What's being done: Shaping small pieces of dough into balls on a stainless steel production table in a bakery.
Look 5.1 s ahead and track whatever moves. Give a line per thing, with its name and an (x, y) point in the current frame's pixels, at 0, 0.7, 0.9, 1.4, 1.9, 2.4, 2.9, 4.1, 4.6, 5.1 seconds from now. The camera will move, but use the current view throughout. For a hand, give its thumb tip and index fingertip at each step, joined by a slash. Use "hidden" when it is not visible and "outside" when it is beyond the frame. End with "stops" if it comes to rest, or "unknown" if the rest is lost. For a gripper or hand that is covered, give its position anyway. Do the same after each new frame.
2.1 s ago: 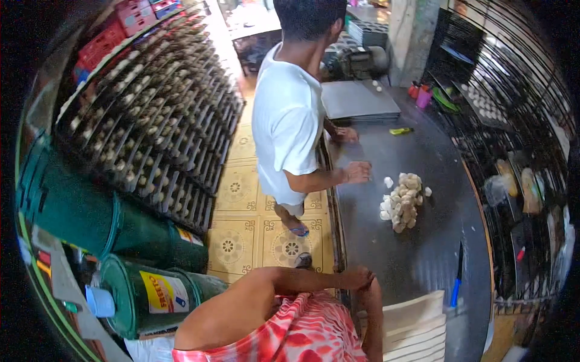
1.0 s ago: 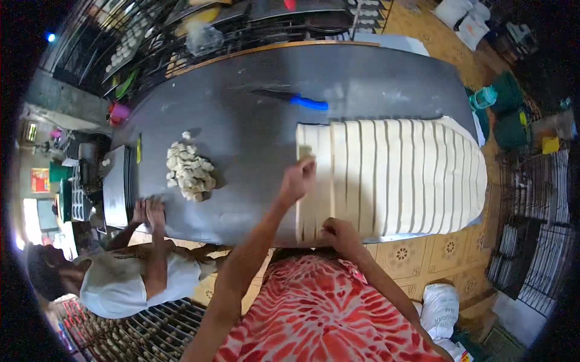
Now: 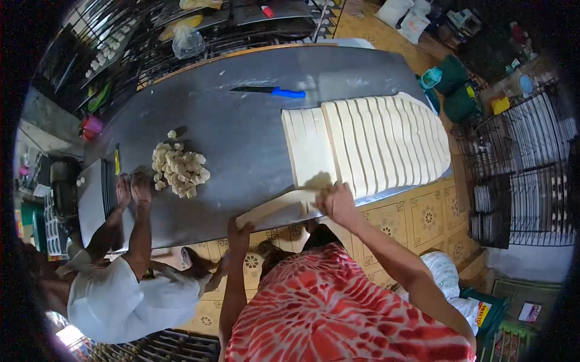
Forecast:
long dough strip: (279, 205) (307, 190) (303, 195) (301, 187) (298, 191) (306, 191) (301, 196) (308, 194) stops
left hand: (248, 223)/(242, 216) (262, 216)/(254, 217) (244, 214)/(244, 218) (225, 209)/(214, 202) (249, 214)/(244, 217) (262, 214)/(260, 218) (223, 203)/(216, 206) (265, 207)/(263, 212) (238, 201)/(226, 198) (252, 205)/(254, 215)
right hand: (320, 202)/(324, 193) (271, 221)/(257, 210) (255, 224)/(252, 217) (252, 213)/(251, 208) (261, 231)/(253, 230) (265, 218)/(259, 210) (256, 224)/(251, 216) (269, 216)/(261, 204) (249, 208)/(247, 201) (263, 223)/(261, 215)

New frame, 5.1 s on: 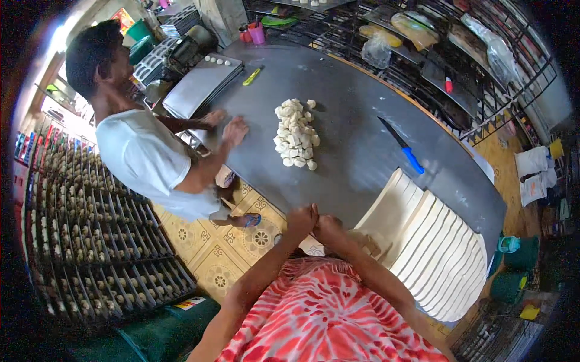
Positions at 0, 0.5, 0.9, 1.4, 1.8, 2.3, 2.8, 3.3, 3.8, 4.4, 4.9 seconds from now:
long dough strip: (359, 240) (359, 240) (360, 239) (354, 244) (349, 240) (354, 235) (345, 226) (340, 238) (339, 238) (342, 231) (334, 231)
small dough piece: hidden hidden hidden hidden (316, 201) (331, 149) stops
left hand: (316, 206)/(309, 213) (322, 214)/(321, 203) (316, 205)/(310, 207) (322, 222)/(321, 217) (319, 202)/(314, 203) (325, 216)/(317, 218) (321, 182)/(314, 170) (321, 212)/(316, 212) (323, 216)/(322, 211) (317, 180)/(312, 176) (322, 209)/(316, 213)
right hand: (309, 225)/(312, 219) (317, 218)/(320, 209) (313, 227)/(316, 223) (319, 227)/(320, 214) (316, 232)/(317, 225) (320, 231)/(327, 212) (330, 210)/(332, 196) (316, 227)/(320, 217) (320, 219)/(322, 211) (322, 213)/(323, 206) (318, 221)/(318, 215)

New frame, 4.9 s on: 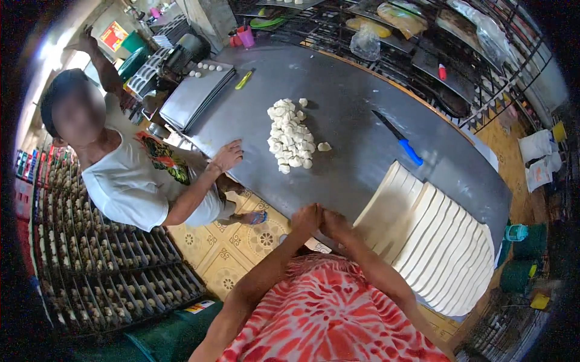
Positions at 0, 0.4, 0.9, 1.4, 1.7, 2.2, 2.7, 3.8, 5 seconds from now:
long dough strip: (333, 229) (343, 228) (331, 227) (331, 230) (331, 228) (325, 230) (317, 217) (290, 231) hidden
pile of small dough pieces: (290, 135) (290, 135) (290, 135) (290, 135) (290, 135) (290, 135) (290, 135) (290, 135) (281, 113)
left hand: (320, 207)/(315, 211) (310, 181)/(301, 166) (322, 204)/(317, 199) (324, 225)/(322, 221) (323, 206)/(318, 211) (324, 221)/(325, 210) (311, 193)/(307, 197) (301, 169)/(287, 157) (283, 117)/(268, 102)
right hand: (316, 219)/(317, 213) (315, 208)/(317, 194) (322, 226)/(321, 216) (320, 228)/(322, 217) (321, 221)/(325, 214) (316, 231)/(317, 219) (308, 224)/(311, 221) (291, 238)/(294, 232) (299, 116)/(298, 103)

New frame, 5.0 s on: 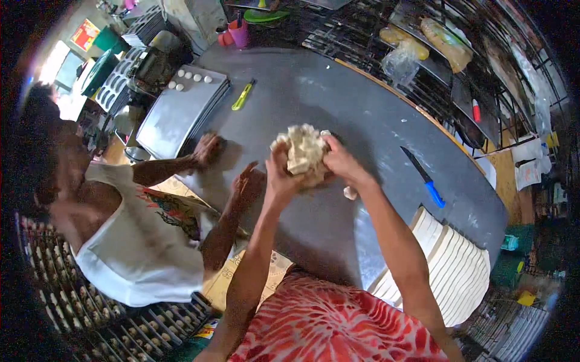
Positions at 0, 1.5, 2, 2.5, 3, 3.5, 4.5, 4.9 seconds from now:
long dough strip: (421, 253) (410, 258) (361, 264) (347, 259) (392, 274) stops
left hand: (310, 167)/(286, 142) (428, 242)/(426, 233) (317, 260)/(315, 246) (301, 248)/(300, 241) (331, 259)/(325, 256) (336, 237)/(324, 222) (347, 250)/(343, 238) (344, 246)/(338, 250)
right hand: (325, 159)/(320, 138) (399, 291)/(405, 283) (394, 287)/(394, 292) (394, 275)/(400, 265) (333, 277)/(336, 272) (342, 260)/(344, 254) (350, 262)/(348, 251) (343, 272)/(349, 266)

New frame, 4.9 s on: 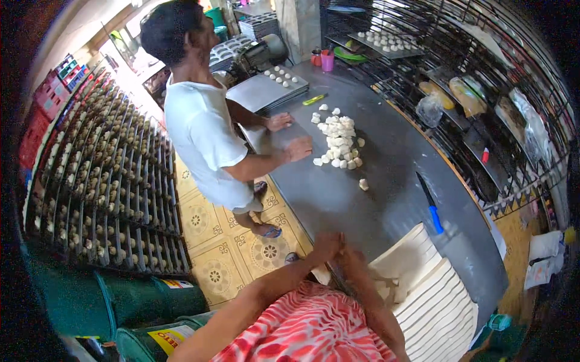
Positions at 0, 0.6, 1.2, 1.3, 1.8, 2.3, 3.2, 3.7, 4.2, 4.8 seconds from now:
long dough strip: (379, 282) (381, 286) (383, 289) (385, 286) (372, 270) (378, 278) (376, 274) (374, 271) (378, 251) (367, 259)
left hand: (344, 233)/(337, 239) (344, 247)/(336, 250) (348, 246)/(349, 238) (349, 254)/(347, 249) (352, 215)/(349, 210) (355, 238)/(349, 245) (361, 236)/(357, 233) (366, 251)/(364, 251) (364, 211)/(359, 201) (361, 233)/(359, 233)
right hand: (334, 252)/(340, 253) (336, 260)/(343, 249) (341, 249)/(347, 240) (341, 256)/(346, 243) (347, 248)/(353, 241) (342, 249)/(346, 247) (351, 262)/(355, 246) (360, 252)/(364, 241) (364, 233)/(369, 226) (355, 249)/(356, 252)

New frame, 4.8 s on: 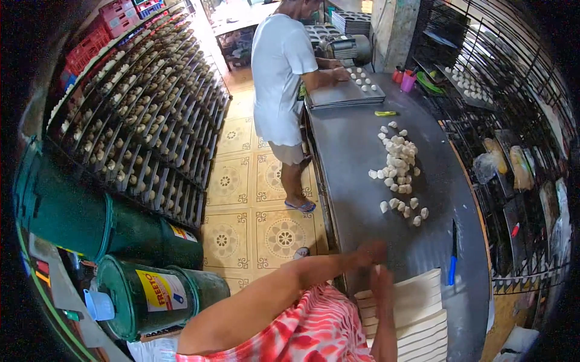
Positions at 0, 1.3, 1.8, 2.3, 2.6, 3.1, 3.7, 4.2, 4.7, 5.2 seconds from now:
long dough strip: (380, 282) (373, 288) (387, 274) (363, 290) (360, 290) (370, 286) (367, 268) (362, 279) (356, 266) (359, 280)
left hand: (383, 256)/(381, 255) (375, 272)/(374, 267) (392, 241)/(390, 238) (362, 272)/(366, 266) (371, 260)/(365, 261) (373, 254)/(382, 238) (371, 249)/(376, 236) (367, 269)/(364, 264) (377, 239)/(374, 222) (367, 272)/(364, 268)
right hand: (374, 269)/(372, 272) (372, 273)/(382, 265) (379, 267)/(382, 268) (364, 272)/(373, 264) (362, 272)/(370, 266) (381, 262)/(382, 257) (359, 270)/(363, 263) (360, 279)/(370, 269) (356, 270)/(358, 262) (357, 278)/(366, 270)

